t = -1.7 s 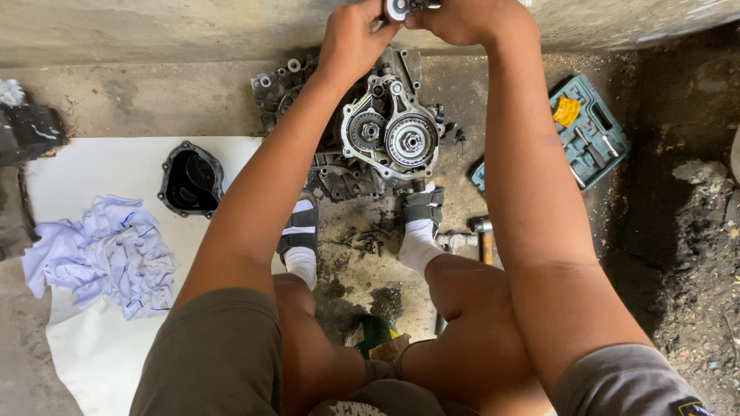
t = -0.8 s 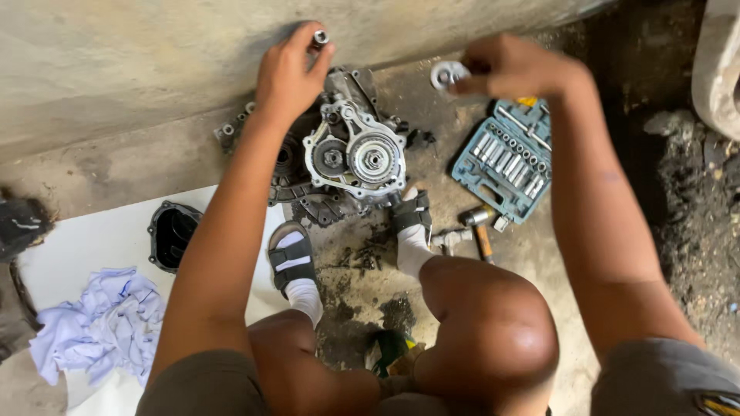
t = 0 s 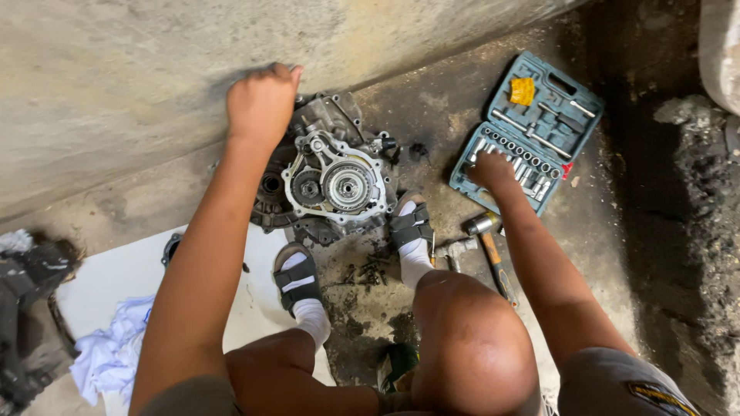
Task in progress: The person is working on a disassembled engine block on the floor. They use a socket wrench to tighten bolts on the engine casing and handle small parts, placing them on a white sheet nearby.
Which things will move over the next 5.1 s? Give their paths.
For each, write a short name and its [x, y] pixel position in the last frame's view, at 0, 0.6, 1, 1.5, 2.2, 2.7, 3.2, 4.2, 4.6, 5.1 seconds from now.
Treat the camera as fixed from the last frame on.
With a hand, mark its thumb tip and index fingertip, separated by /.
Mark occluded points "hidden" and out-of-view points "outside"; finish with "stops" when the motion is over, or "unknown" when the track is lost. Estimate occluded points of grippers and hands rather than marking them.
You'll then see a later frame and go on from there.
steel extension bar with socket: [288, 81] [290, 80] [291, 79] [296, 81] [299, 79] [304, 82] [307, 79] [309, 71] [308, 76] [299, 79]
left hand: [298, 73]/[276, 88] [301, 79]/[295, 58] [301, 92]/[300, 53] [340, 289]/[341, 279] [384, 272]/[380, 241] [384, 275]/[381, 240] [383, 265]/[379, 235] [381, 278]/[381, 245] [379, 276]/[381, 238] [379, 273]/[376, 242]
right hand: [465, 169]/[474, 157] [312, 91]/[319, 90] [288, 59]/[315, 64] [288, 44]/[310, 52] [299, 55]/[309, 48] [294, 47]/[312, 48] [301, 55]/[317, 55] [314, 55]/[325, 39] [298, 40]/[326, 48] [311, 54]/[305, 43]

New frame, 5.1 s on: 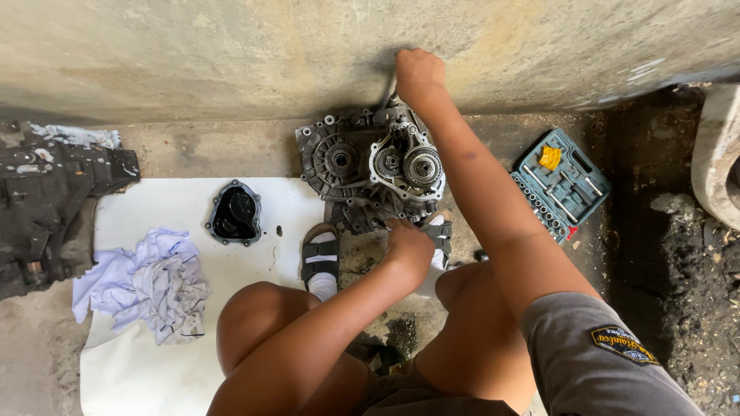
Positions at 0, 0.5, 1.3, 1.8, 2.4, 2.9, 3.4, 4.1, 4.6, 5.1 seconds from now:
left hand: [409, 262]/[412, 237] [408, 263]/[409, 238] [410, 262]/[413, 236] [413, 263]/[413, 237] [406, 268]/[411, 238] [409, 266]/[414, 239] [411, 263]/[414, 236] [409, 265]/[415, 236] [412, 266]/[415, 234] [398, 320]/[404, 301]
right hand: [408, 77]/[405, 69] [401, 71]/[418, 83] [397, 65]/[411, 76] [403, 80]/[413, 83] [401, 69]/[413, 81] [401, 66]/[414, 78] [417, 82]/[417, 83] [406, 82]/[412, 79] [401, 85]/[410, 81] [393, 74]/[413, 79]

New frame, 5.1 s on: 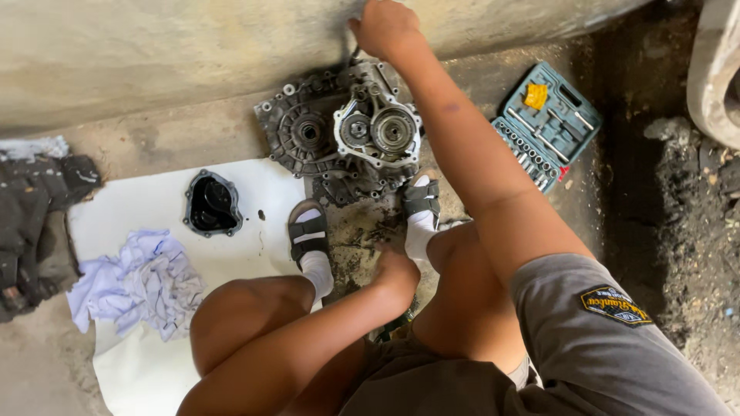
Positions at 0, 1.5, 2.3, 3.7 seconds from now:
steel extension bar with socket: [356, 52] [352, 49] [359, 43] outside
left hand: [393, 287]/[397, 267] [384, 242]/[382, 213] [386, 236]/[384, 208] [372, 61]/[348, 76]
right hand: [349, 22]/[374, 24] [349, 18]/[372, 35] [370, 29]/[378, 27] outside

